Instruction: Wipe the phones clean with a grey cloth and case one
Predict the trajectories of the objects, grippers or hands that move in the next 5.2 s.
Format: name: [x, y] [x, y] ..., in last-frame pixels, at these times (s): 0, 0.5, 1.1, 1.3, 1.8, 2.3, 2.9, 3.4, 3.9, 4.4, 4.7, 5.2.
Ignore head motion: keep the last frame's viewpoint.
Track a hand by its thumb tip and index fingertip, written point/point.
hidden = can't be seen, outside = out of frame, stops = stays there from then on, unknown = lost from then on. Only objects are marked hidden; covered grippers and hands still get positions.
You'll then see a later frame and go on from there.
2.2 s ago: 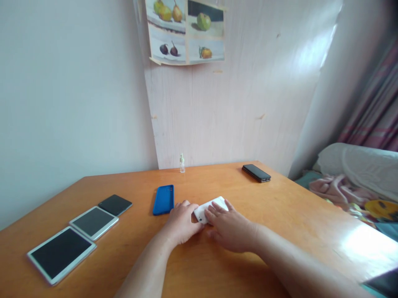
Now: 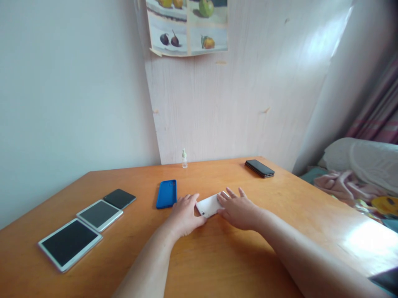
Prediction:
white smartphone: [211, 205] [211, 204] [215, 202] [210, 205] [211, 205] [213, 204] [213, 203] [205, 204] [206, 204] [203, 201] [207, 207] [206, 205]
small grey cloth: hidden hidden hidden hidden hidden hidden hidden [216, 205] [213, 210] [209, 216] [217, 206] [214, 217]
left hand: [205, 218]/[200, 196] [205, 218]/[203, 207] [204, 217]/[203, 207] [205, 218]/[201, 200] [205, 218]/[200, 197] [203, 217]/[204, 205] [199, 214]/[201, 201] [200, 208]/[201, 199] [205, 211]/[204, 203] [207, 211]/[203, 211] stops
right hand: [218, 213]/[215, 199] [218, 219]/[216, 200] [210, 223]/[202, 208] [216, 209]/[211, 199] [218, 203]/[213, 194] [227, 202]/[222, 196] [224, 196]/[221, 197] [215, 207]/[217, 206] [215, 207]/[217, 208] [213, 213]/[216, 214] [219, 207]/[221, 209] [218, 215]/[219, 216]

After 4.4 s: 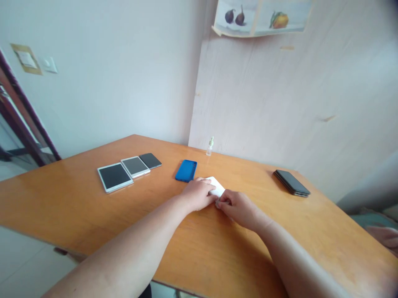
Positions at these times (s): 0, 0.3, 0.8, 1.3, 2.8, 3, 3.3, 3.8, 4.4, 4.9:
white smartphone: [217, 188] [219, 194] [219, 192] [218, 192] [221, 195] [216, 195] [210, 203] [205, 203] stops
small grey cloth: [218, 203] [229, 198] [223, 206] [224, 206] [231, 195] [224, 198] [215, 207] [210, 205] [212, 189] hidden
left hand: [218, 197]/[214, 197] [218, 198]/[213, 197] [217, 198]/[215, 196] [217, 198]/[213, 197] [217, 197]/[214, 195] [212, 190]/[213, 183] [211, 190]/[217, 182] [214, 174]/[215, 182] [209, 168]/[214, 175] [206, 166]/[211, 169]
right hand: [223, 202]/[225, 204] [231, 199]/[232, 202] [227, 205]/[228, 207] [230, 205]/[228, 207] [232, 195]/[232, 198] [227, 199]/[226, 202] [220, 208]/[217, 209] [216, 203]/[212, 206] [214, 202]/[209, 190] [210, 202]/[210, 187]

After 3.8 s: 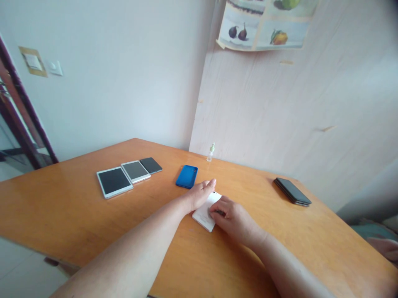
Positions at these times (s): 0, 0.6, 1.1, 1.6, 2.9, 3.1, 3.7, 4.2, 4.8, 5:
small grey cloth: [211, 214] [213, 196] hidden hidden hidden hidden hidden hidden hidden hidden
left hand: [216, 181]/[217, 189] [212, 175]/[215, 182] [208, 173]/[212, 176] [208, 172]/[212, 175] [209, 173]/[214, 181] stops
right hand: [217, 212]/[213, 214] [216, 211]/[210, 197] [212, 210]/[211, 194] [208, 229]/[204, 205] [216, 236]/[209, 214] [217, 218]/[218, 199] [209, 221]/[205, 202] [208, 220]/[206, 197] [211, 217]/[211, 196] [206, 223]/[204, 201]

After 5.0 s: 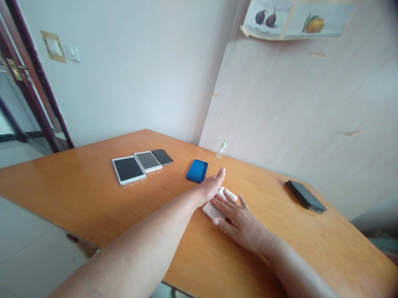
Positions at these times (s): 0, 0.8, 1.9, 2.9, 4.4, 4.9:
right hand: [218, 219]/[215, 196] [216, 211]/[212, 193] [217, 211]/[215, 192] [216, 217]/[212, 197] [219, 259]/[219, 210] [218, 249]/[220, 207]

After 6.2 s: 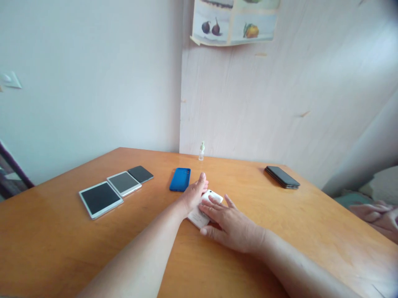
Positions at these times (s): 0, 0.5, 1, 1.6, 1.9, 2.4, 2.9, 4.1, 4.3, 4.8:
small grey cloth: hidden hidden hidden hidden hidden hidden hidden hidden [200, 224] [202, 214]
left hand: [202, 174]/[210, 182] [199, 173]/[208, 181] [197, 172]/[205, 178] [193, 171]/[204, 178] [192, 170]/[203, 177] [197, 172]/[206, 181] [198, 173]/[207, 182] stops
right hand: [205, 231]/[199, 205] [203, 213]/[203, 193] [204, 206]/[205, 190] [193, 240]/[187, 205] [203, 213]/[204, 190] [207, 221]/[208, 195] [207, 238]/[206, 203] [211, 226]/[213, 199] [206, 259]/[195, 216] [204, 231]/[197, 207]

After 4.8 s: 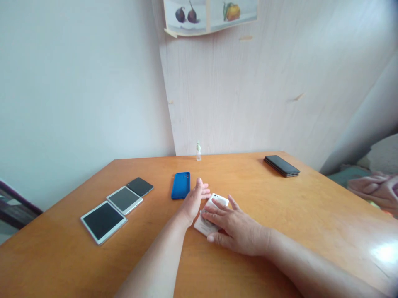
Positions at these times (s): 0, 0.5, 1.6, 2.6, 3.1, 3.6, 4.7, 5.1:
small grey cloth: [207, 222] hidden hidden [217, 204] [207, 212] [204, 218] [212, 199] [213, 201]
right hand: [210, 240]/[201, 215] [212, 228]/[207, 204] [221, 257]/[210, 216] [222, 203]/[219, 202] [214, 220]/[208, 220] [210, 232]/[202, 222] [213, 216]/[208, 198] [215, 217]/[210, 200]

